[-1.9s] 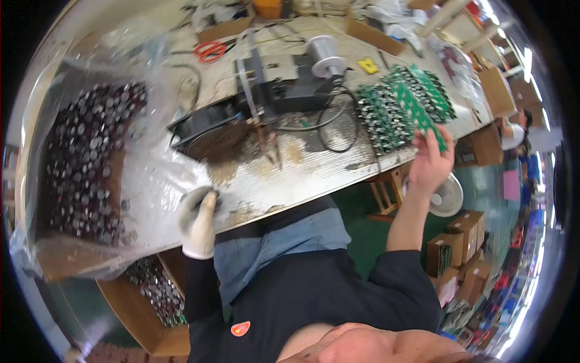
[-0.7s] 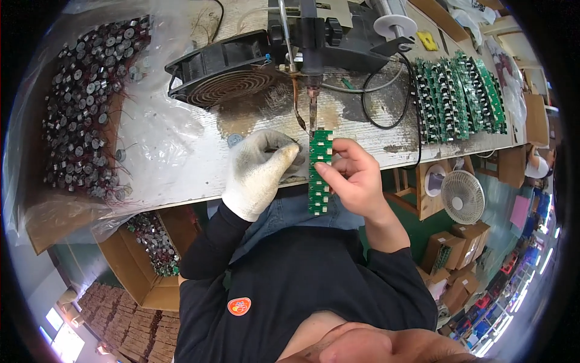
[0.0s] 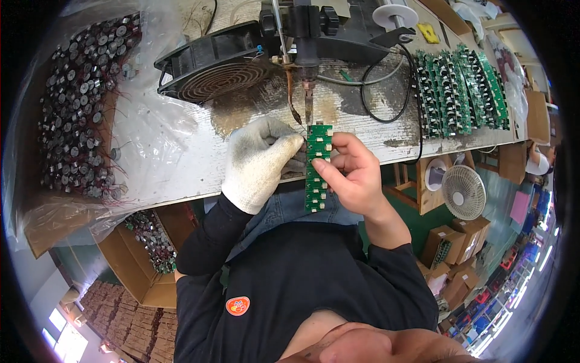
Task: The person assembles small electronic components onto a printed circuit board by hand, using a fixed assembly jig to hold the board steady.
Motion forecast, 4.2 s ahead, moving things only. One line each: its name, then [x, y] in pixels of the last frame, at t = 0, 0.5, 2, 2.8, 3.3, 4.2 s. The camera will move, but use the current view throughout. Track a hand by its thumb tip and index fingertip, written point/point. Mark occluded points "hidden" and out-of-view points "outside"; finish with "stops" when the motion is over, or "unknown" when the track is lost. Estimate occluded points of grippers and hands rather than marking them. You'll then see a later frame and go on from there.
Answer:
green circuit board strip: [318, 168] [316, 168] [319, 170] [335, 146] [331, 138] [332, 140]
left hand: [295, 137]/[297, 141] [295, 140]/[296, 142] [300, 143]/[297, 144] [215, 138]/[195, 116] [116, 91]/[109, 73] [151, 126]/[145, 124]
right hand: [318, 165]/[321, 145] [318, 167]/[321, 148] [318, 167]/[322, 149] [337, 139]/[339, 119] [331, 137]/[335, 111] [332, 138]/[335, 111]

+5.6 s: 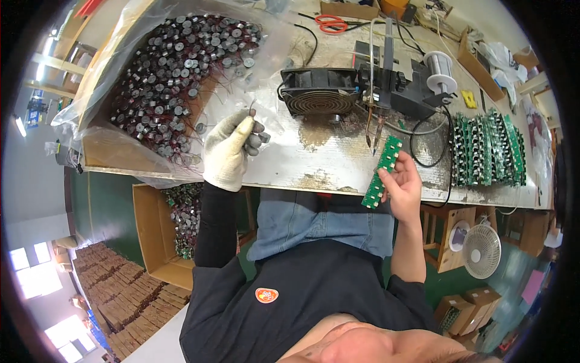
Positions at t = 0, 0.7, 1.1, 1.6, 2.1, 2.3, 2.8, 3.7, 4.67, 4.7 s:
green circuit board strip: [382, 172] [376, 176] [370, 178] stops
left hand: [247, 119]/[254, 116] [339, 161]/[339, 160] [352, 162]/[351, 163] [358, 159]/[359, 163] stops
right hand: [383, 171]/[389, 152] [374, 179]/[380, 157] [370, 183]/[376, 159] [369, 184]/[375, 159] [368, 185]/[375, 161] [368, 187]/[375, 162] [368, 183]/[377, 159] [370, 185]/[377, 160] stops

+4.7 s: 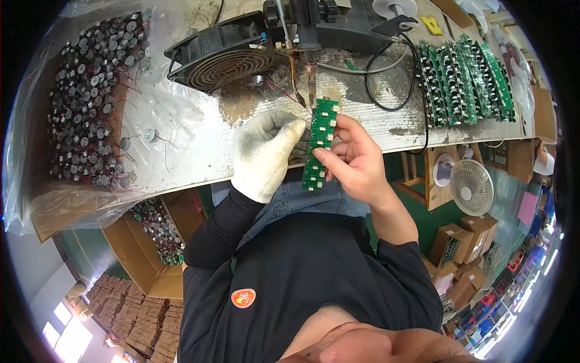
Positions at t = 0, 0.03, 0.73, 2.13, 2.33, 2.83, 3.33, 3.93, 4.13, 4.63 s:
green circuit board strip: [320, 144] [320, 144] [318, 143] [336, 125] [335, 124] [335, 126] [328, 127] [323, 130] [321, 131] [324, 124]
small round wired component: [150, 135] [150, 135] [150, 135] [150, 135] [150, 135] [151, 122] [187, 122] [240, 126] [244, 126] [251, 125]
left hand: [296, 125]/[300, 123] [296, 125]/[300, 123] [298, 127]/[299, 125] [134, 125]/[134, 124] [134, 114]/[130, 119] [144, 101]/[139, 97] [255, 127]/[257, 122] [290, 128]/[292, 124] [297, 129]/[299, 127] [301, 137]/[302, 134]
right hand: [320, 154]/[325, 121] [320, 154]/[325, 121] [318, 154]/[323, 120] [335, 133]/[341, 98] [335, 133]/[342, 97] [334, 135]/[342, 99] [325, 149]/[338, 101] [321, 154]/[332, 104] [320, 155]/[329, 103] [325, 140]/[333, 97]

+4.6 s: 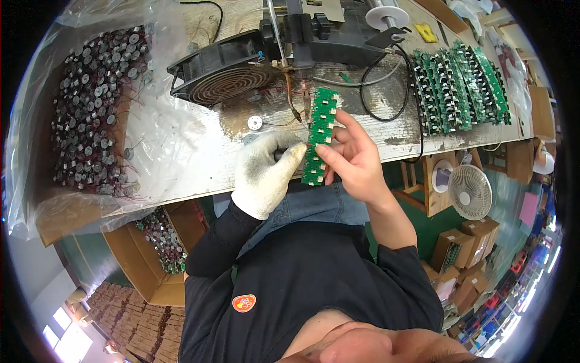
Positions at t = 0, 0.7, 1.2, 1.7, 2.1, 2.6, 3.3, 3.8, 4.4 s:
left hand: [299, 149]/[299, 146] [303, 155]/[302, 151] [304, 155]/[308, 148] [297, 144]/[300, 144] [298, 143]/[298, 143] [299, 137]/[302, 138] [299, 139]/[301, 140] [300, 134]/[300, 130] [283, 152]/[272, 135]
right hand: [321, 151]/[329, 109] [323, 149]/[329, 109] [322, 149]/[328, 111] [319, 160]/[328, 113] [318, 165]/[327, 116] unknown

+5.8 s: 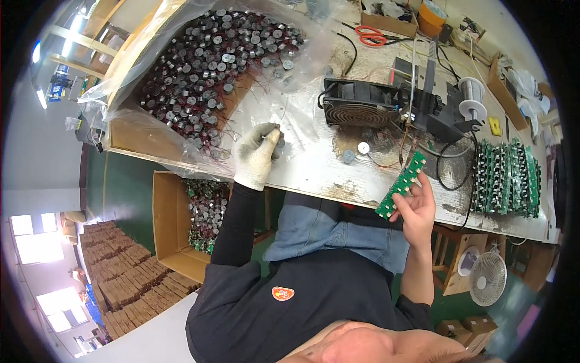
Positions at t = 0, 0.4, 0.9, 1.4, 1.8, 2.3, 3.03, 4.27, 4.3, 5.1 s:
green circuit board strip: [402, 185] [402, 185] [400, 185] [403, 181] [406, 178] [404, 179] [403, 181] [413, 171] stops
small round wired component: [348, 157] [349, 156] [349, 155] [356, 154] [356, 152] [361, 153] stops
small round wired component: [280, 143] [288, 135] hidden hidden hidden hidden hidden [356, 165] stops
left hand: [276, 132]/[277, 130] [283, 129]/[287, 128] [368, 177]/[367, 173] [385, 181]/[382, 180] [388, 177]/[386, 179] [388, 176]/[388, 177] [387, 181]/[385, 181] [260, 94]/[250, 89] [263, 89]/[253, 88] [257, 116]/[259, 114]
right hand: [397, 197]/[414, 168] [395, 200]/[414, 169] [391, 202]/[413, 169] [395, 201]/[417, 165] [396, 198]/[420, 163] [395, 199]/[418, 164] [395, 200]/[417, 165] [406, 191]/[425, 159] stops

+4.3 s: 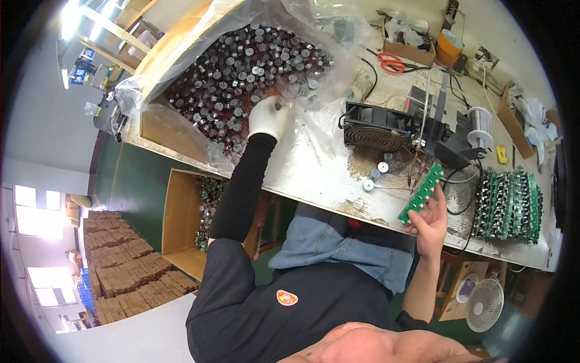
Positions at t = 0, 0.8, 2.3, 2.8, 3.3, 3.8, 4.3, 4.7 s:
left hand: [288, 104]/[278, 102] [281, 129]/[283, 127] [346, 171]/[344, 160] [382, 199]/[382, 193] [394, 202]/[392, 202] [396, 199]/[394, 201] [393, 203]/[391, 204] [396, 197]/[392, 200]

